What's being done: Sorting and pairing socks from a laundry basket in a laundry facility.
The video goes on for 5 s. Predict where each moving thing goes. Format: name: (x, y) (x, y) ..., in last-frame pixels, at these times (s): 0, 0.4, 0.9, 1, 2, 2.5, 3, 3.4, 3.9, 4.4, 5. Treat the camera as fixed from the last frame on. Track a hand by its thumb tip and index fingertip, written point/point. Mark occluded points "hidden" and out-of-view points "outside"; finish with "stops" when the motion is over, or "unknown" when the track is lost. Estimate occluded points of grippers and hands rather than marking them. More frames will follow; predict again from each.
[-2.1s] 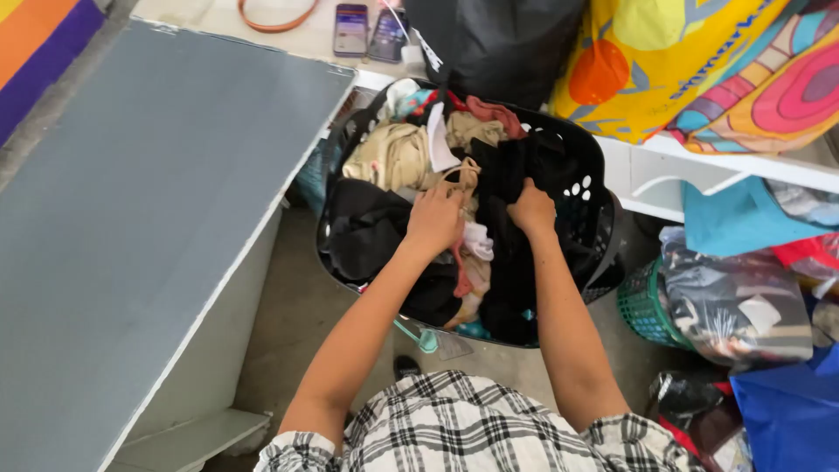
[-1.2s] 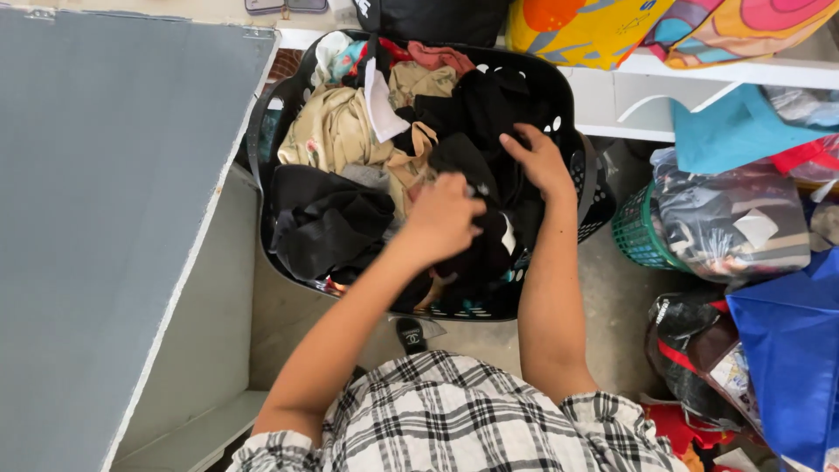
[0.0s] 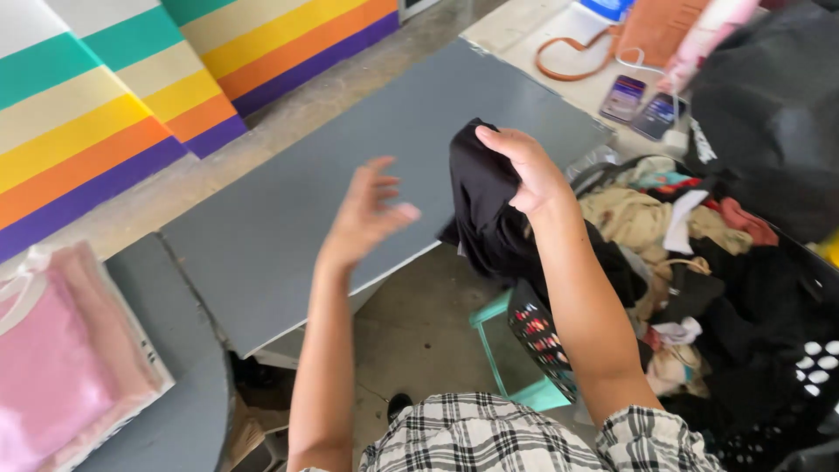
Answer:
black underwear garment: (488, 197) (401, 210) (393, 242) (384, 258) (504, 322) (553, 407) (607, 455) outside (669, 459) stops
left hand: (413, 210)/(391, 164) (318, 188)/(338, 193) (306, 207)/(316, 192) (324, 229)/(331, 198) (537, 301)/(544, 294) (583, 417)/(584, 399) outside/(630, 445) outside/(770, 462) outside outside (633, 294)/(643, 263)
right hand: (492, 131)/(490, 145) (449, 137)/(442, 122) (373, 211)/(360, 181) (354, 240)/(336, 212) (533, 335)/(530, 319) (625, 420)/(619, 396) outside/(691, 451) outside outside (820, 381)/(830, 376) (691, 366)/(699, 359)

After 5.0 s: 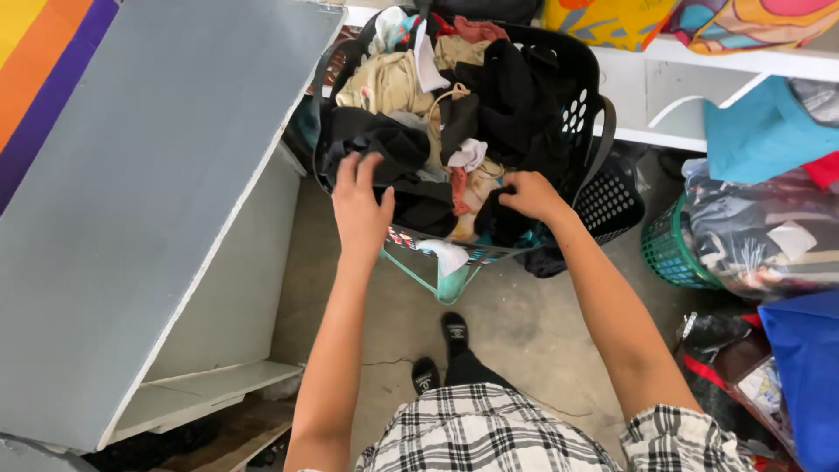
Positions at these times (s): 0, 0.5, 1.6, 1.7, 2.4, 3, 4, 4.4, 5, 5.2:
long black sock: (387, 142) (405, 195) (113, 303) (63, 352) outside outside (2, 365) (8, 376) (0, 385) (10, 391)
short black sock: (501, 216) (501, 168) (205, 171) (127, 201) (112, 261) stops
left hand: (390, 189)/(375, 155) (386, 198)/(380, 178) (71, 275)/(111, 278) (10, 320)/(49, 320) outside outside outside/(17, 360) outside outside outside
right hand: (502, 205)/(506, 193) (486, 152)/(495, 153) (132, 161)/(105, 155) (46, 194)/(15, 191) outside (2, 360)/(1, 360) (4, 342)/outside (22, 353)/(8, 352) (15, 369)/(6, 368) (16, 353)/(6, 355)

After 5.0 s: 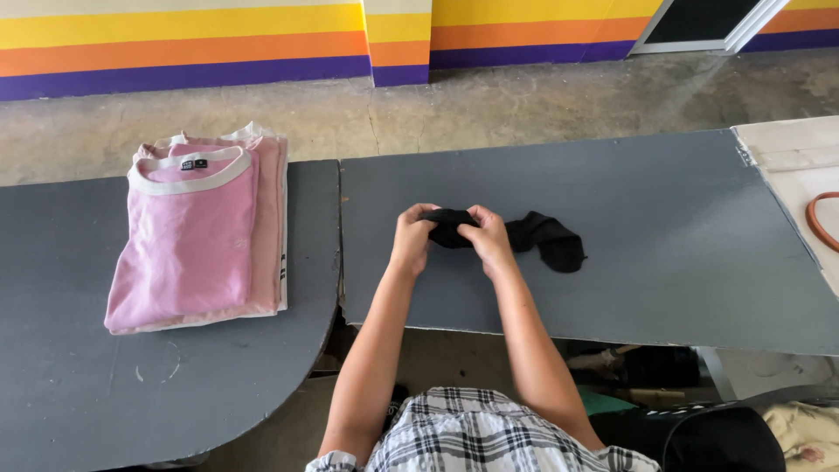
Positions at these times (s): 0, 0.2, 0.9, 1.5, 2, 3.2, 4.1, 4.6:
long black sock: (450, 227) (452, 237) (445, 232) (426, 242) (451, 254) (438, 211) stops
short black sock: (549, 240) (549, 240) (549, 240) (549, 240) (549, 240) (536, 241) (535, 240) (533, 247)
left hand: (435, 220)/(439, 208) (452, 224)/(462, 221) (444, 215)/(455, 214) (373, 201)/(383, 204) (374, 214)/(368, 228) (523, 226)/(525, 223) (528, 244)/(526, 240) (523, 255)/(523, 249)
right hand: (459, 227)/(458, 221) (465, 218)/(461, 214) (504, 221)/(450, 214) (472, 252)/(469, 253) (520, 250)/(525, 262) (564, 239)/(568, 236) (553, 236)/(561, 227) (548, 248)/(551, 230)

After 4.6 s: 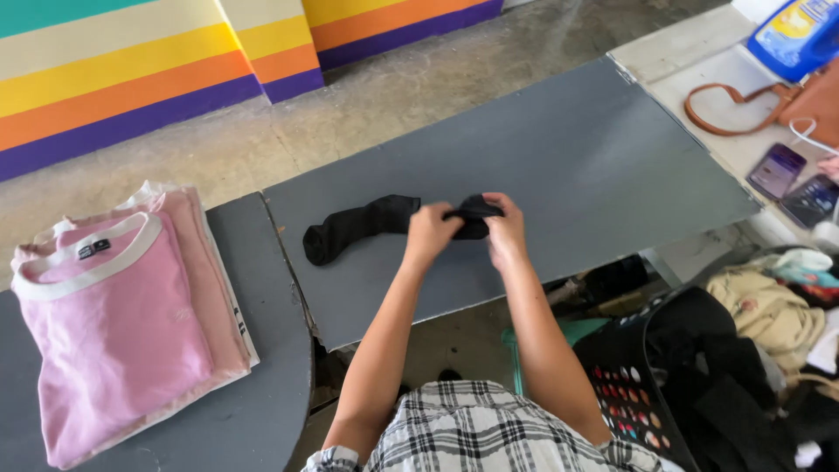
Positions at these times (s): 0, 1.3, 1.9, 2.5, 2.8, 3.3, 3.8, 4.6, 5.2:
short black sock: (472, 216) (468, 184) stops
black crew sock with ribbed cuff: hidden hidden hidden (727, 389) (731, 399) (798, 382) (811, 385) (748, 344) (770, 367)
left hand: (464, 225)/(462, 219) (419, 180)/(400, 168) (720, 354)/(729, 356) outside/(706, 456) outside (818, 335)/(821, 333) (832, 419)/(828, 384) (734, 334)/(752, 324) (766, 356)/(773, 344)
right hand: (483, 211)/(482, 194) (505, 196)/(526, 188) (757, 343)/(755, 361) (740, 434)/(738, 433) (766, 439)/(754, 437) outside outside (795, 371)/(805, 378) (774, 369)/(805, 380)

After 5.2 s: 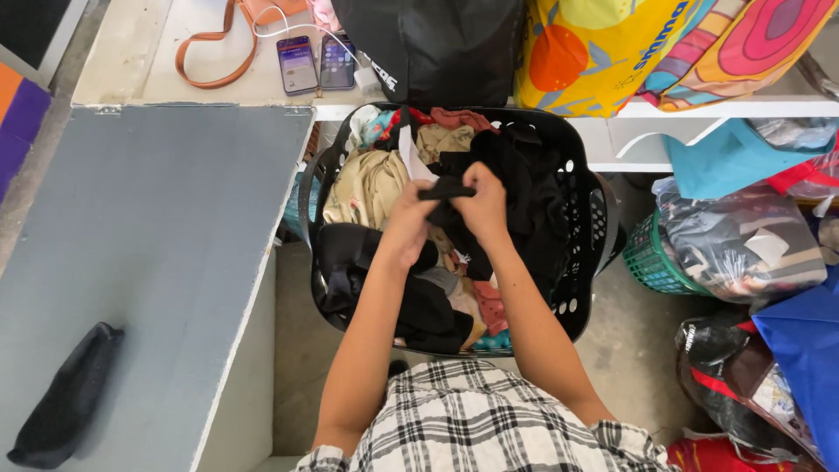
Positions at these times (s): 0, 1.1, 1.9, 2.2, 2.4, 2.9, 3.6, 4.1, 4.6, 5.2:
black crew sock with ribbed cuff: (448, 199) (431, 221) (444, 198) (438, 206) (436, 202) (371, 190) (127, 272) (149, 273) stops
black ankle sock: hidden hidden hidden hidden hidden hidden (466, 257) (462, 201) (431, 178) (418, 181)
small white sock: hidden hidden hidden hidden hidden hidden hidden (432, 253) (464, 232) (457, 209)
left hand: (437, 198)/(434, 186) (430, 179)/(438, 191) (433, 200)/(429, 192) (425, 180)/(436, 189) (430, 188)/(432, 174) (258, 166)/(276, 169) (184, 237)/(137, 241) (454, 189)/(455, 191) (406, 166)/(377, 135) (472, 234)/(461, 213)
right hand: (449, 199)/(463, 190) (454, 207)/(432, 202) (450, 194)/(454, 190) (447, 214)/(437, 200) (459, 213)/(439, 183) (459, 186)/(453, 178) (451, 237)/(456, 228) (482, 180)/(477, 168) (479, 207)/(479, 202) (479, 216)/(476, 195)

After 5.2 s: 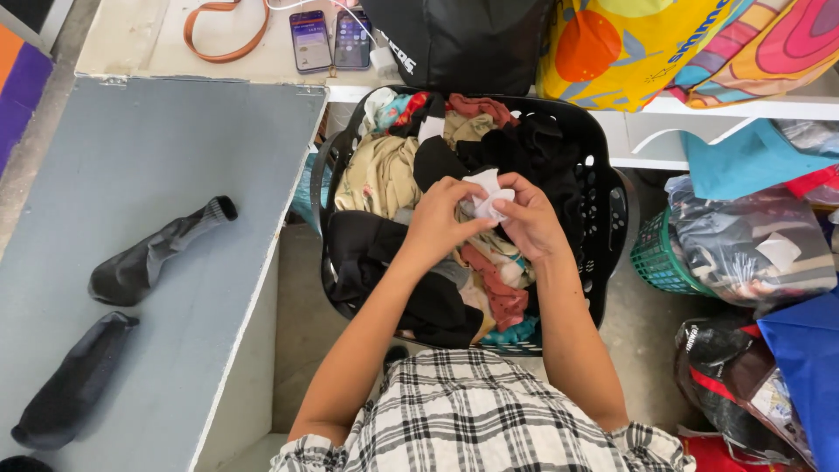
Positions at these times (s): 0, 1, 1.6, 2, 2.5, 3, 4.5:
small white sock: (488, 195) (478, 238) (495, 250) (495, 250) (495, 250) (495, 250) hidden
black ankle sock with white swoosh: hidden (428, 242) (452, 169) (449, 181) (439, 177) (441, 168) (433, 150)
gray sock: (451, 273) (451, 273) (451, 273) (451, 273) (451, 273) (451, 273) (493, 200)
left hand: (490, 222)/(480, 200) (437, 238)/(434, 223) (427, 157)/(423, 157) (408, 162)/(403, 159) (390, 155)/(391, 150) (415, 186)/(391, 151) (467, 190)/(471, 191)
right hand: (497, 205)/(496, 182) (476, 242)/(468, 211) (482, 208)/(475, 202) (488, 221)/(494, 221) (482, 221)/(491, 192) (476, 194)/(481, 177) (460, 206)/(479, 166)

